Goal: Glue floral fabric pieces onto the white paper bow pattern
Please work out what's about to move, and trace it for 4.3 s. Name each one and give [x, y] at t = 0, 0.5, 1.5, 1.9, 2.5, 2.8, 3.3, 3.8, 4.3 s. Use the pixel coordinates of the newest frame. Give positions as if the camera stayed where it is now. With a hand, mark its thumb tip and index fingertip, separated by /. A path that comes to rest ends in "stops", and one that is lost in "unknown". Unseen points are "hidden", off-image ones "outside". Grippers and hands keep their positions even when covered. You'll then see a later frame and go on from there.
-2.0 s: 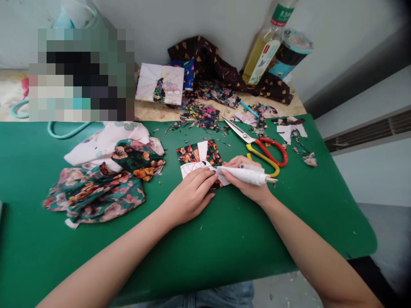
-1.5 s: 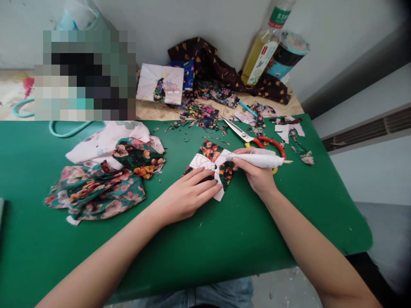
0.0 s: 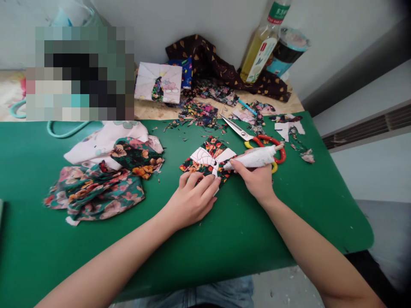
right hand: [230, 161]/[242, 158] [230, 161]/[241, 159] [228, 163]/[238, 160] [227, 163]/[232, 163] [228, 162]/[230, 162] [229, 161]/[236, 159] [228, 162]/[231, 162] [227, 163]/[230, 163] [231, 158]/[237, 159]

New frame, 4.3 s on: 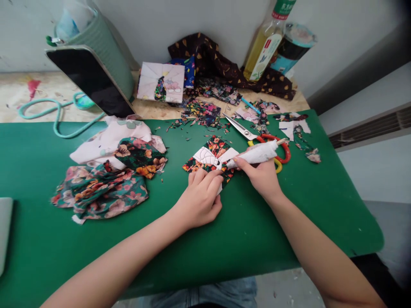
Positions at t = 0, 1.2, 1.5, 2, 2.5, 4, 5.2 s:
right hand: [234, 158]/[240, 159] [231, 163]/[232, 163] stops

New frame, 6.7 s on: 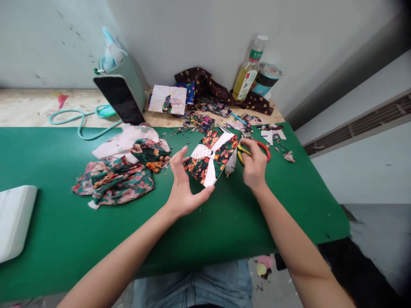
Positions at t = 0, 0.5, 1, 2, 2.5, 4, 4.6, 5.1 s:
white paper pattern card with floral fabric: [211, 157] [220, 148] [206, 150] [197, 146] [194, 145] [193, 146] [192, 145] hidden
scissors with red and yellow handles: [245, 147] [245, 147] [244, 145] [243, 177] [217, 209] stops
left hand: [212, 186]/[189, 149] [201, 167]/[181, 149] [208, 166]/[206, 165] [202, 164]/[201, 163] [200, 161]/[201, 159] stops
right hand: [239, 153]/[232, 143] [244, 135]/[241, 133] [248, 142]/[251, 134] [231, 184]/[233, 190] [209, 219]/[219, 219] [215, 218]/[222, 224] [212, 221]/[221, 212] [215, 216]/[220, 213]

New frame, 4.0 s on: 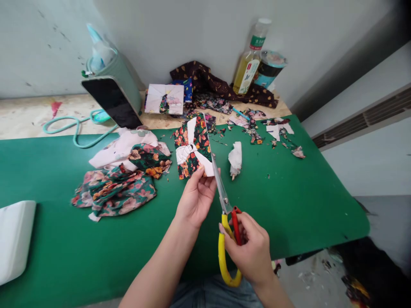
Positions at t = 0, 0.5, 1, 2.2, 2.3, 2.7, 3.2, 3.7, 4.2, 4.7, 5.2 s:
scissors with red and yellow handles: [227, 212] [227, 209] [227, 210] [229, 206] stops
right hand: [223, 224]/[231, 231] [220, 228]/[228, 218] [223, 223]/[227, 219] [225, 227]/[230, 215] [225, 227]/[230, 216] stops

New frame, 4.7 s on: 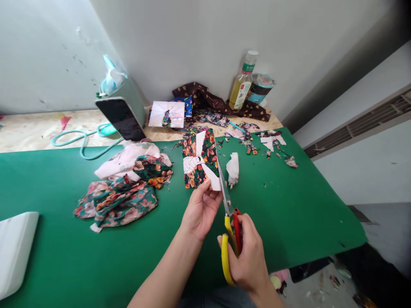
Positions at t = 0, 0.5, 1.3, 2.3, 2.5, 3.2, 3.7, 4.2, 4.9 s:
white paper pattern card with floral fabric: [201, 160] [201, 159] [202, 162] [204, 164] [203, 163] [201, 162] [195, 159] [195, 174] [204, 177]
white glue piping cone: [232, 169] [232, 169] [232, 169] [232, 169] [232, 169] [232, 169] [232, 169] [232, 169] [246, 162]
scissors with red and yellow handles: [229, 213] [228, 212] [233, 198] [230, 191] [230, 190] [239, 189] [272, 177] stops
left hand: [208, 180]/[210, 176] [209, 180]/[210, 176] [211, 182]/[209, 182] [213, 182]/[213, 183] [215, 182]/[213, 183] [211, 181]/[208, 182] [200, 181]/[185, 172] [191, 186]/[171, 168] [191, 185]/[181, 167]
right hand: [222, 234]/[230, 227] [221, 235]/[229, 227] [225, 211]/[234, 218] [221, 206]/[231, 210] [222, 205]/[231, 208] [231, 203]/[238, 205] [266, 184]/[276, 188] [261, 175]/[248, 169] [237, 160]/[236, 158]

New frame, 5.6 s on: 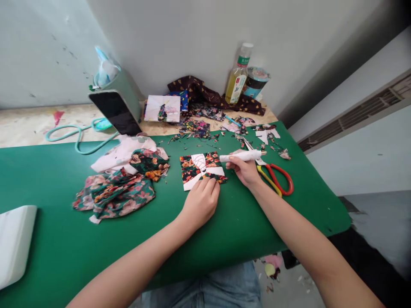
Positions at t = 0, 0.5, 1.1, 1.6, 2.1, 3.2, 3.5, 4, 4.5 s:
white glue piping cone: [244, 157] [248, 164] [242, 172] stops
left hand: [215, 194]/[222, 187] [224, 199]/[223, 182] stops
right hand: [229, 157]/[233, 156] [233, 166]/[238, 165] [226, 174]/[228, 172] stops

